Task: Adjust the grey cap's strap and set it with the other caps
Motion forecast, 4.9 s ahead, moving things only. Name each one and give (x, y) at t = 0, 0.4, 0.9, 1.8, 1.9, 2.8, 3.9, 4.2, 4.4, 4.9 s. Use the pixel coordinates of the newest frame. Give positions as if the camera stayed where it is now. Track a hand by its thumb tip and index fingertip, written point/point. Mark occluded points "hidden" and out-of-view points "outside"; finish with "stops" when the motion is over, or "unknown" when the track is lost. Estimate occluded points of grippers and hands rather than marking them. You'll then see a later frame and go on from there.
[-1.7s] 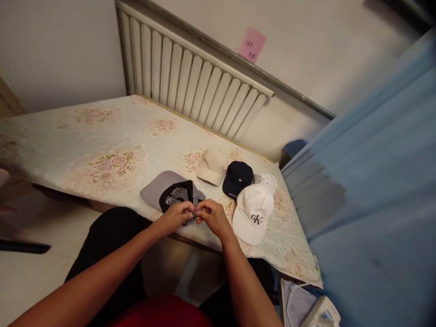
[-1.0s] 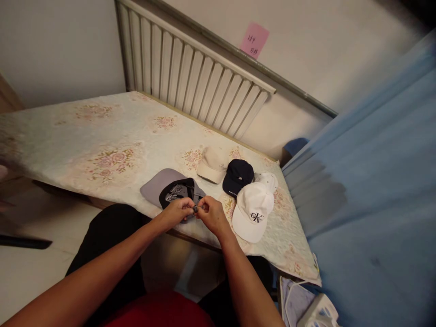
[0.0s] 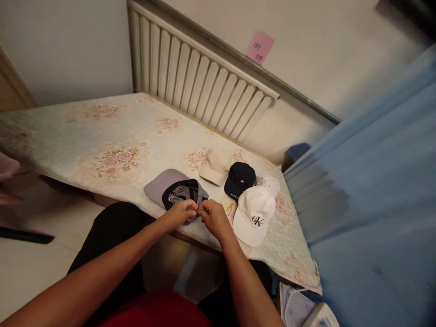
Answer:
left hand: (197, 214)/(199, 212) (196, 214)/(197, 214) (195, 216)/(195, 214) (192, 213)/(193, 212) (192, 213)/(193, 212) (191, 217)/(195, 214) (195, 216)/(192, 211) (195, 213)/(192, 214) (195, 213)/(192, 215) (191, 217)/(186, 218)
right hand: (201, 211)/(200, 215) (201, 212)/(198, 215) (200, 211)/(197, 217) (202, 216)/(192, 211) (201, 215)/(192, 212) (199, 216)/(191, 212) (200, 218)/(193, 211) (199, 219)/(193, 211) (198, 218)/(191, 211) (201, 218)/(196, 211)

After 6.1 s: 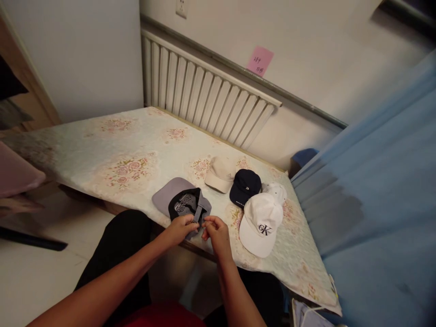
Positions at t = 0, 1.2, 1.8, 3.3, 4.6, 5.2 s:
left hand: (198, 225)/(197, 229) (198, 230)/(198, 237) (193, 235)/(197, 235) (197, 221)/(201, 218) (203, 225)/(203, 226) (184, 220)/(187, 223)
right hand: (206, 223)/(205, 219) (203, 219)/(203, 220) (205, 221)/(205, 221) (205, 226)/(204, 227) (198, 236)/(199, 230) (210, 210)/(204, 211)

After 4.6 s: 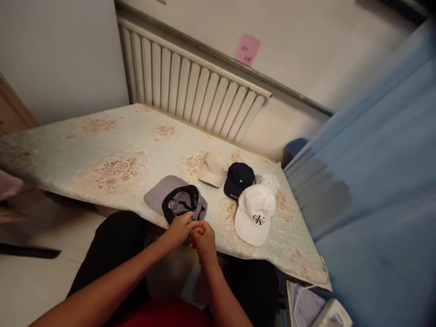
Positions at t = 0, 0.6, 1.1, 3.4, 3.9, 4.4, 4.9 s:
grey baseball cap: (176, 200) (176, 200) (192, 213) (180, 199) (182, 208) (202, 205) (218, 187)
left hand: (197, 221)/(197, 221) (178, 217)/(181, 220) (188, 192)/(189, 194) unknown
right hand: (192, 232)/(193, 226) (203, 205)/(197, 207) (218, 203)/(215, 212) (194, 212)/(194, 208) (197, 221)/(198, 216) (215, 215)/(218, 209) (226, 200)/(230, 198)

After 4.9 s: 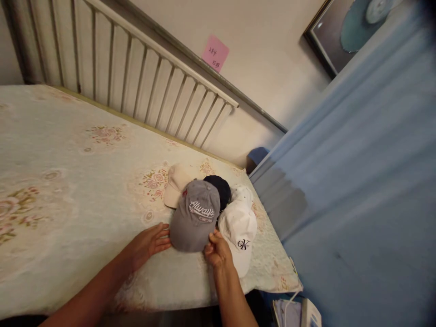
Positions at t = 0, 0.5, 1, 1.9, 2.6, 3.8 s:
grey baseball cap: (196, 216) (194, 225) (195, 227) (194, 227) (194, 227) (200, 227)
left hand: (164, 222)/(171, 226) (174, 243)/(173, 233) (171, 244)/(171, 234) (159, 275)/(163, 271) (156, 277)/(160, 271) (198, 254)/(196, 221)
right hand: (208, 233)/(212, 228) (207, 242)/(210, 243) (209, 247)/(209, 242) (211, 289)/(205, 290) (214, 305)/(209, 304) (236, 260)/(245, 233)

